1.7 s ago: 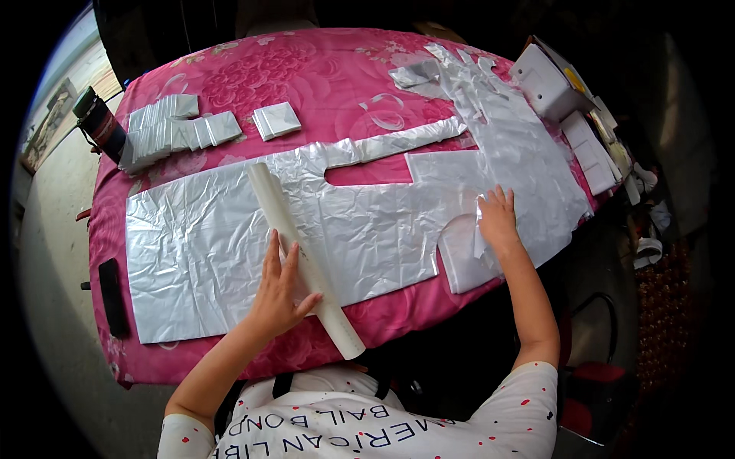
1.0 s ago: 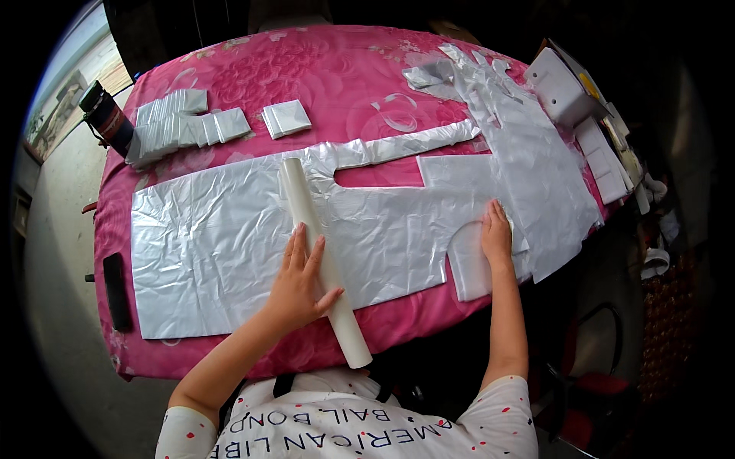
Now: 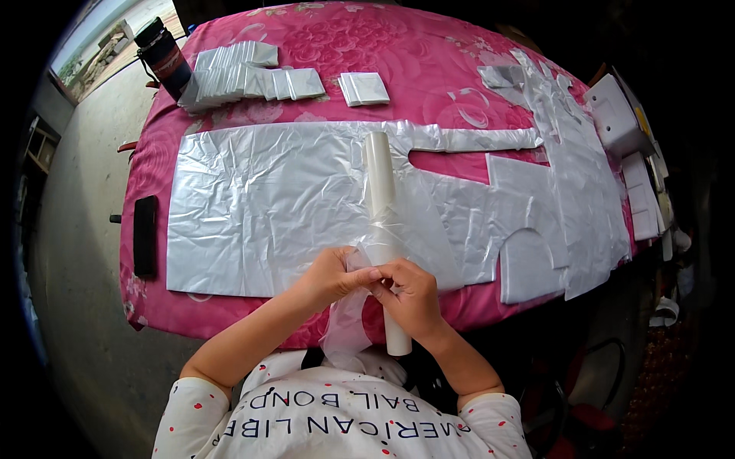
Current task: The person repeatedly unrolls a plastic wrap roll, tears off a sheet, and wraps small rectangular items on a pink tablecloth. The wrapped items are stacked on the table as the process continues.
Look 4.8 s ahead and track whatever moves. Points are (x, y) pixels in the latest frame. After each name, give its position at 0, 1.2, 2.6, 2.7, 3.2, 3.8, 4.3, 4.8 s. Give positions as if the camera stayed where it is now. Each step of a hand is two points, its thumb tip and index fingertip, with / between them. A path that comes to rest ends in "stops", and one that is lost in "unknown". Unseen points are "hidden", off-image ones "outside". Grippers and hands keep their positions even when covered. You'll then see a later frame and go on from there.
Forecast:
white plastic pipe: (386, 239) (392, 242) (387, 238) (387, 238) (387, 238) (314, 232) (205, 242) (192, 238)
thin translucent plastic bag: (385, 252) (319, 221) (316, 165) (317, 181) (324, 208) (311, 212) (206, 212) (195, 206)
left hand: (379, 273)/(373, 270) (247, 215)/(251, 192) (379, 247)/(373, 210) (380, 245)/(375, 210) (346, 169)/(347, 154) (246, 143)/(255, 133) (200, 322)/(182, 298) (191, 338)/(217, 300)
right hand: (367, 284)/(376, 270) (385, 331)/(404, 325) (248, 139)/(250, 136) (232, 164)/(234, 154) (351, 254)/(346, 217) (272, 313)/(252, 276) (201, 257)/(184, 231) (174, 204)/(185, 188)

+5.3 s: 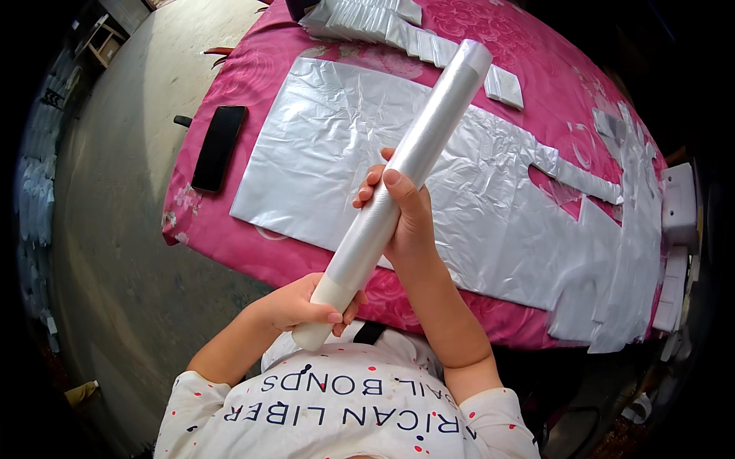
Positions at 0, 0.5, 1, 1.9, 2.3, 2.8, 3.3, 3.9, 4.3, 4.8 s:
white plastic pipe: (393, 193) (378, 253) (371, 261) (431, 225) (430, 231) (507, 220) (463, 147) stops
thin translucent plastic bag: (407, 170) (399, 233) (390, 242) (450, 190) (449, 190) (436, 212) (432, 215) (435, 225) (436, 228) (447, 199)
left hand: (345, 314)/(365, 292) (328, 303)/(334, 318) (321, 325)/(327, 323) (402, 285)/(429, 258) (399, 320)/(431, 277) (395, 329)/(430, 295) (398, 334)/(428, 305) (385, 322)/(406, 303) (406, 300)/(432, 230) (430, 252)/(442, 210)
right hand: (391, 171)/(386, 151) (472, 152)/(473, 148) (458, 182)/(458, 187) (488, 132)/(487, 126) (448, 236)/(458, 203) (511, 246)/(523, 220) (471, 164)/(474, 138) (439, 267)/(425, 243) (443, 255)/(435, 242) (446, 217)/(449, 230)

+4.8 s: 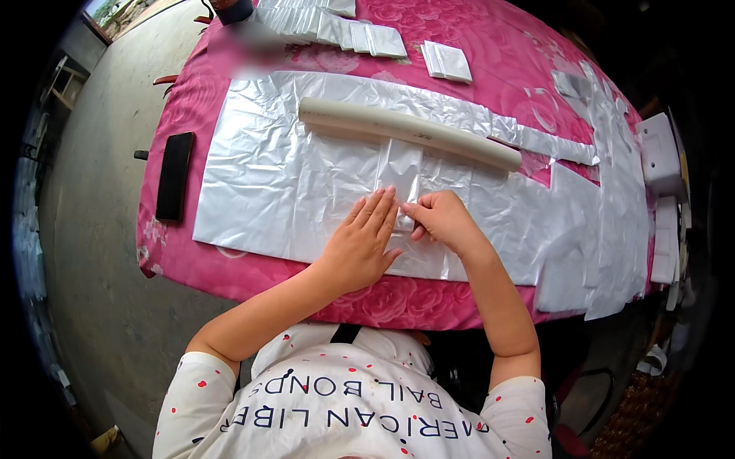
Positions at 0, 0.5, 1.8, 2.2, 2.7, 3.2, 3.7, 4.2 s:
white plastic pipe: (412, 130) (412, 130) (412, 130) (412, 130) (412, 130) (412, 130) (412, 130) (418, 171)
thin translucent plastic bag: (400, 189) (398, 188) (400, 209) (385, 208) (276, 322) (292, 261) (457, 64) (461, 60)
left hand: (391, 246)/(395, 201) (376, 224)/(393, 195) (409, 237)/(398, 179) (400, 238)/(374, 177) (276, 316)/(289, 311) (276, 307)/(267, 283) (295, 302)/(295, 276) (383, 255)/(391, 201)
right hand: (403, 207)/(408, 221) (421, 209)/(402, 190) (404, 205)/(411, 223) (394, 215)/(405, 193) (258, 322)/(251, 273) (318, 246)/(318, 242) (460, 69)/(477, 71) (445, 233)/(458, 193)

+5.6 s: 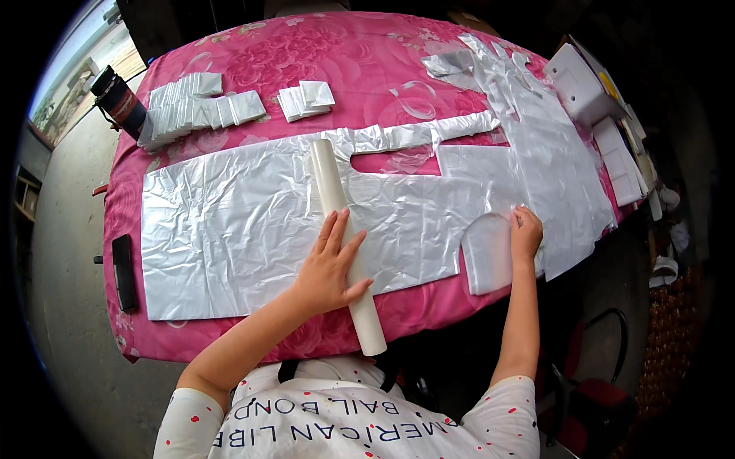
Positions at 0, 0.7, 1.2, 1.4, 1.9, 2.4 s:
thin translucent plastic bag: (442, 218) (349, 250) (317, 244) (272, 243) (271, 239) (277, 237)
left hand: (367, 281)/(362, 233) (342, 263)/(350, 266) (236, 273)/(243, 276) (177, 271)/(181, 269) (324, 250)/(320, 215) (333, 253)/(326, 219)
right hand: (513, 218)/(514, 212) (360, 254)/(370, 240) (496, 240)/(504, 234) (359, 334)/(388, 319) (355, 334)/(381, 324) (346, 272)/(371, 271)

